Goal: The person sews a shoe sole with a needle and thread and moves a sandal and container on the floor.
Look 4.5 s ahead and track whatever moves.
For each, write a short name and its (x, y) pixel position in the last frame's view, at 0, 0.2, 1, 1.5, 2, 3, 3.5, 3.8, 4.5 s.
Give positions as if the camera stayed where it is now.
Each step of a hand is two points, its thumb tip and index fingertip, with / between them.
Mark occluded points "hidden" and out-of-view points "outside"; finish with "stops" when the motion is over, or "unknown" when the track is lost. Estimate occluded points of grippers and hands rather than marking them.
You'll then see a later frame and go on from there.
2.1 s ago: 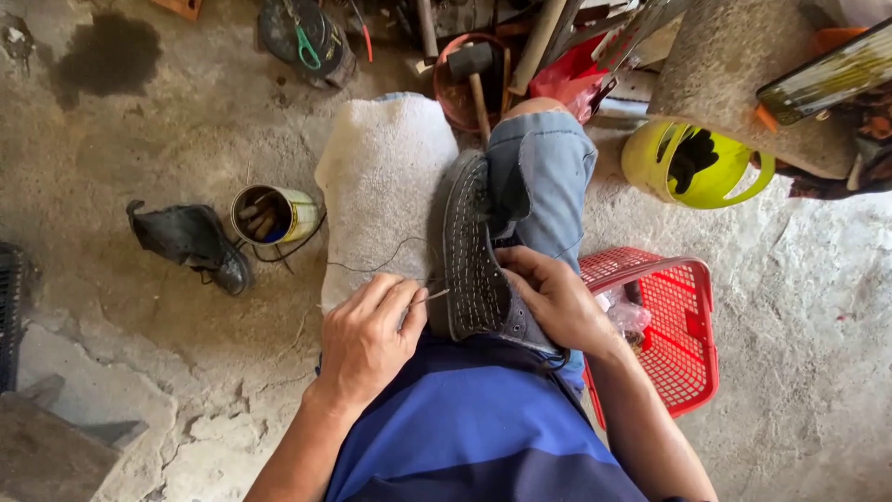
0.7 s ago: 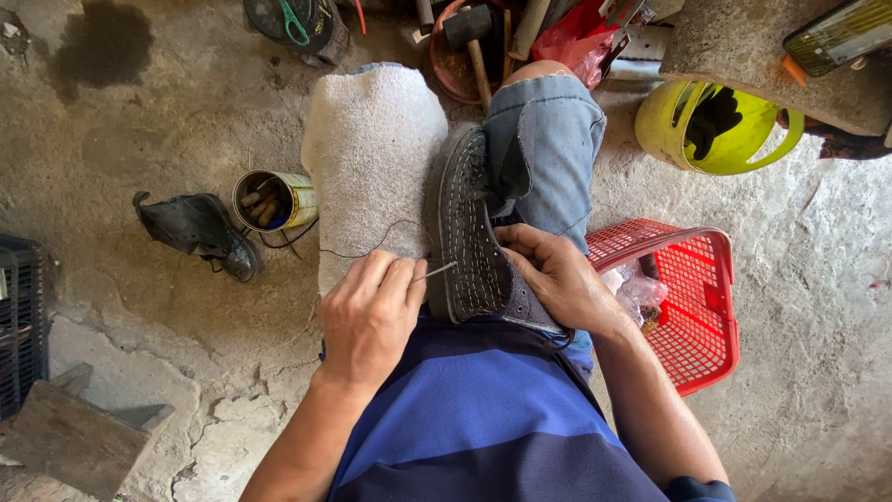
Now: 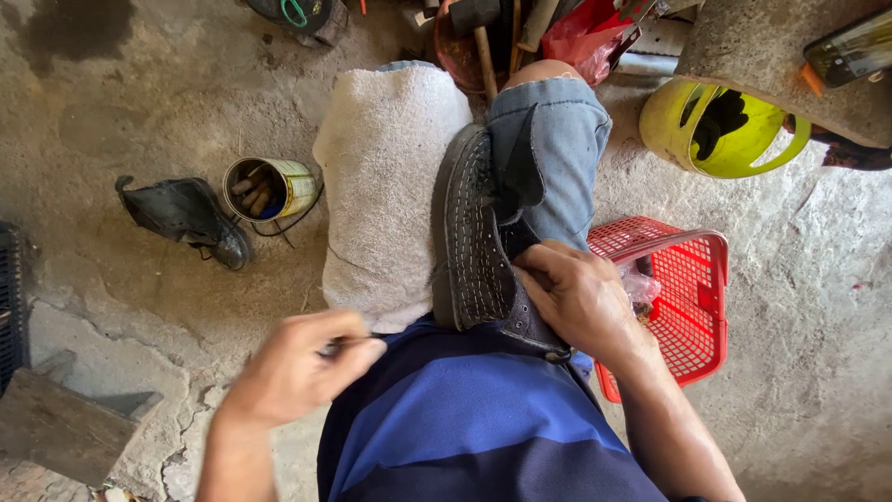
black boot with white stitching: (484, 234) (478, 228) (481, 225) (486, 228) (483, 233) (481, 146) (479, 140) (478, 139) (488, 133)
stitching awl needle: (341, 346) (225, 336) (423, 300) (441, 287) (420, 296) (412, 233) (430, 212) (435, 210) (434, 205)
black sewing thread: (397, 307) (391, 278) (340, 259) (346, 266) (349, 271) (403, 215) (406, 207) (412, 205) (421, 202)
left hand: (378, 349)/(341, 368) (266, 335)/(258, 351) (420, 279)/(432, 278) (447, 282)/(428, 298) (440, 303)/(429, 284) (391, 276)/(408, 242) (404, 260)/(429, 223) (409, 262)/(429, 218) (426, 244)/(444, 206)
right hand: (515, 272)/(520, 275) (505, 263)/(534, 289) (525, 265)/(511, 261) (526, 307)/(539, 314) (566, 282)/(538, 247) (456, 226)/(465, 209) (451, 218)/(468, 214) (457, 218)/(468, 225) (458, 211)/(480, 219)

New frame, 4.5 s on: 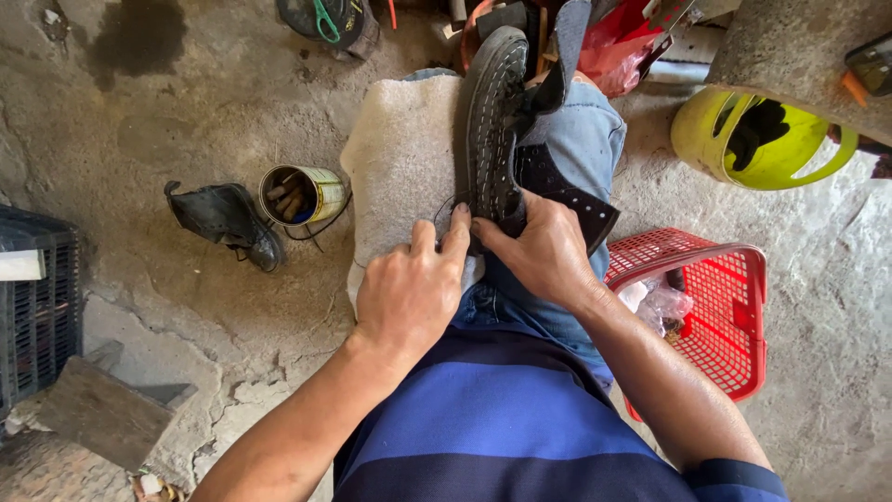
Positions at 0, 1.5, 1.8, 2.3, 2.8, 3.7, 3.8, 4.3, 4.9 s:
black boot with white stitching: (509, 142) (491, 225) (473, 233) (491, 213) (495, 204) (492, 201) (495, 205) stops
stitching awl needle: (453, 212) (433, 259) (431, 254) (439, 250) (443, 241) (447, 246) (448, 248) (442, 255) (369, 280)
black sewing thread: (442, 209) (420, 233) (415, 229) (425, 221) (434, 220) hidden hidden hidden (410, 251)
left hand: (444, 250)/(463, 214) (394, 281)/(431, 262) (388, 272)/(428, 257) (427, 259)/(434, 257) (419, 253)/(432, 249) (446, 255)/(434, 256) (440, 254)/(438, 256) (450, 274)/(420, 266) (416, 302)/(357, 294)
right hand: (477, 219)/(499, 227) (539, 268)/(537, 259) (519, 282)/(522, 277) (496, 253)/(490, 236) (492, 258)/(488, 239) (499, 261)/(494, 242) (499, 265)/(502, 254) (501, 261)/(506, 258) (506, 258)/(507, 259)

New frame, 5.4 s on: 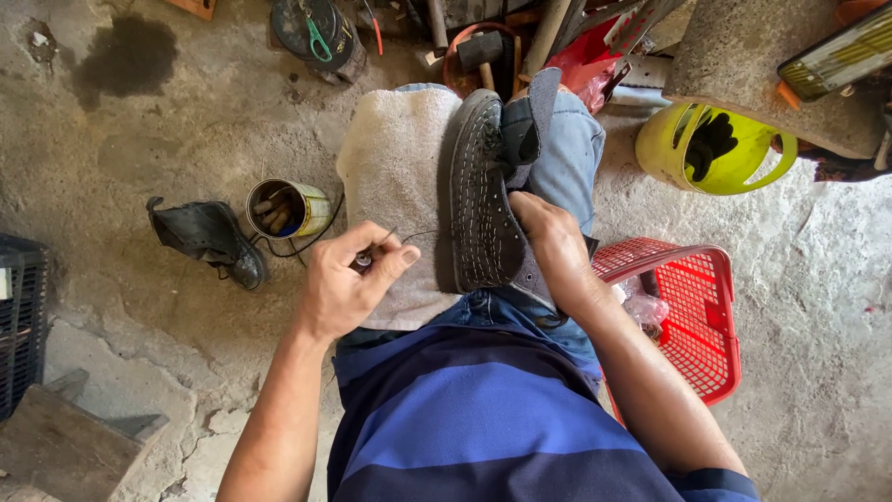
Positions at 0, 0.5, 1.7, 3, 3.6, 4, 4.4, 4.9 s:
black boot with white stitching: (491, 198) (494, 198) (492, 198) (492, 182) (498, 190) (507, 199) (511, 195) (503, 198)
stitching awl needle: (374, 250) (457, 247) (447, 261) (440, 272) (371, 290) (406, 272) (474, 255) (463, 255)
black sewing thread: (421, 234) hidden hidden hidden (420, 243) (443, 250) hidden hidden
left hand: (416, 253)/(405, 259) (445, 245)/(457, 235) (443, 255)/(444, 246) (469, 257)/(464, 285) (385, 271)/(351, 312) (409, 255)/(380, 293) (471, 241)/(449, 254) (453, 248)/(453, 250)
right hand: (513, 220)/(500, 223) (533, 236)/(514, 200) (487, 276)/(507, 193) (448, 277)/(487, 199) (489, 278)/(516, 212) (580, 209)/(608, 232) (659, 206)/(675, 206) (543, 240)/(526, 223)

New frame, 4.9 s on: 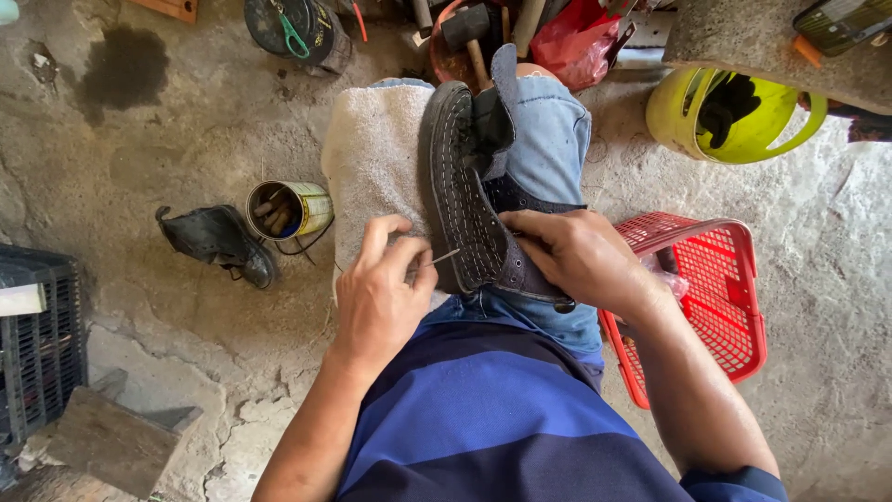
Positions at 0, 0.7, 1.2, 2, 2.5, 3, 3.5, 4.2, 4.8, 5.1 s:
black boot with white stitching: (477, 198) (490, 199) (490, 199) (488, 197) (479, 183) (473, 140) (470, 140) (473, 136) (472, 125) (477, 126)
stitching awl needle: (436, 261) (210, 312) (439, 284) (443, 274) (447, 270) (421, 237) (395, 211) (417, 214) (426, 217) (427, 223)
black sewing thread: hidden (385, 259) (336, 255) (353, 254) (329, 261) (329, 261) (371, 197) (377, 194) (394, 193) (393, 196)
left hand: (426, 255)/(426, 256) (238, 301)/(228, 321) (439, 269)/(444, 272) (452, 265)/(456, 269) (449, 273)/(430, 235) (423, 238)/(415, 215) (378, 263)/(386, 223) (390, 262)/(415, 227) (417, 251)/(433, 218) (419, 252)/(437, 215)
right hand: (520, 240)/(502, 223) (596, 219)/(606, 233) (650, 154)/(646, 190) (645, 176)/(633, 197) (485, 246)/(490, 235) (439, 234)/(464, 215) (447, 226)/(474, 202) (453, 225)/(473, 199) (457, 217)/(474, 203) (459, 216)/(476, 202)

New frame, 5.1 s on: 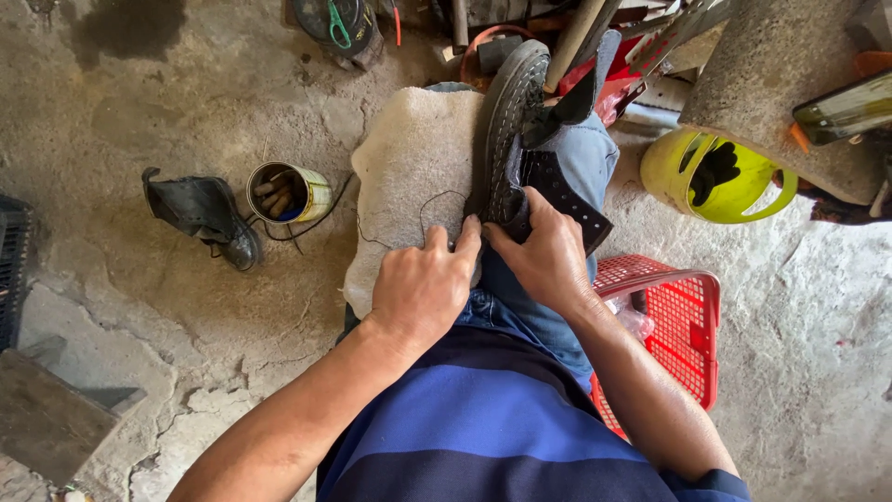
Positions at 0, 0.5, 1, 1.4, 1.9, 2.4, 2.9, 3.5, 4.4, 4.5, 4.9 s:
black boot with white stitching: (519, 146) (521, 146) (491, 193) (489, 193) (488, 201) (491, 200) (492, 200) (504, 195) (525, 199) (525, 199) (511, 187)
stitching awl needle: (464, 229) (468, 223) (436, 236) (437, 234) (439, 233) (440, 231) (443, 230) (441, 241) (403, 250) (396, 257) (459, 272)
black sewing thread: (435, 198) (435, 199) (414, 203) (520, 183) (408, 205) (421, 202) (418, 200) (428, 211) (443, 227) (437, 227) (401, 227)
left hand: (454, 255)/(474, 223) (466, 242)/(483, 217) (411, 246)/(420, 238) (405, 251)/(427, 242) (412, 239)/(428, 242) (418, 237)/(436, 233) (421, 231)/(438, 228) (458, 257)/(414, 252) (441, 252)/(423, 271) (435, 262)/(430, 265) (447, 267)/(449, 264)
right hand: (491, 228)/(509, 217) (490, 232)/(514, 218) (684, 192)/(689, 193) (518, 234)/(519, 240) (603, 220)/(593, 243) (487, 248)/(480, 233) (483, 260)/(475, 239) (501, 255)/(486, 237) (617, 208)/(623, 173) (595, 248)/(602, 198) (471, 296)/(526, 209)

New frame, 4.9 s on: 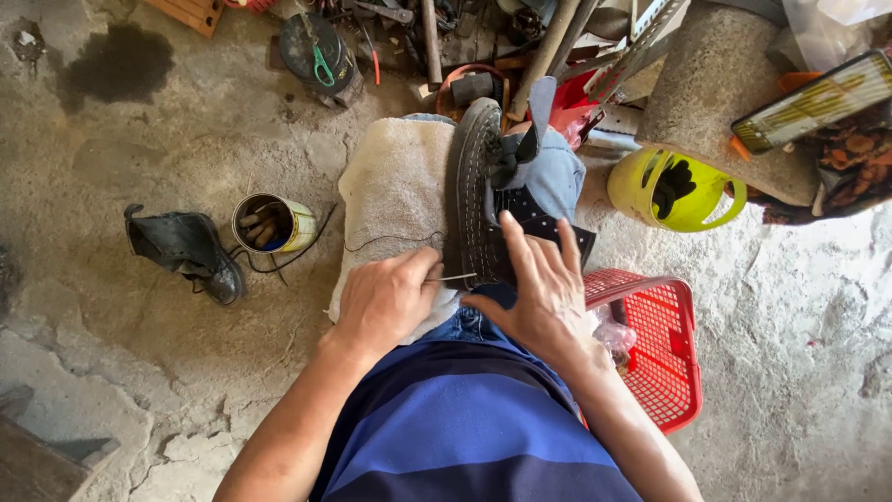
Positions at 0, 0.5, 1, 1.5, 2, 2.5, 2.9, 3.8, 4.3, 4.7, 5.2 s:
black boot with white stitching: (491, 195) (487, 198) (480, 199) (468, 228) (486, 223) (483, 220) (474, 223) (505, 222) (510, 222) (516, 223) (509, 237)
stitching awl needle: (447, 279) (447, 288) (410, 319) (388, 260) (393, 305) (413, 310) (441, 279) (386, 291) (494, 321) (505, 318) (413, 266)
black sewing thread: (397, 238) (397, 238) (397, 238) (397, 238) (397, 238) (397, 238) (397, 238) (427, 263) (382, 275) (386, 275) hidden
left hand: (436, 275)/(437, 272) (438, 282)/(434, 286) (424, 304)/(402, 333) (390, 258)/(380, 268) (407, 316)/(393, 314) (447, 310)/(425, 319) (411, 272)/(432, 236) (407, 288)/(407, 246) (488, 303)/(482, 310) (497, 298)/(487, 302) (423, 294)/(418, 244)
right hand: (460, 301)/(507, 212) (460, 294)/(503, 193) (439, 286)/(474, 188) (469, 273)/(514, 196) (503, 264)/(495, 249) (500, 270)/(493, 259) (501, 264)/(496, 264) (669, 214)/(648, 225) (624, 200)/(615, 219) (617, 224)/(609, 238) (663, 129)/(664, 120)

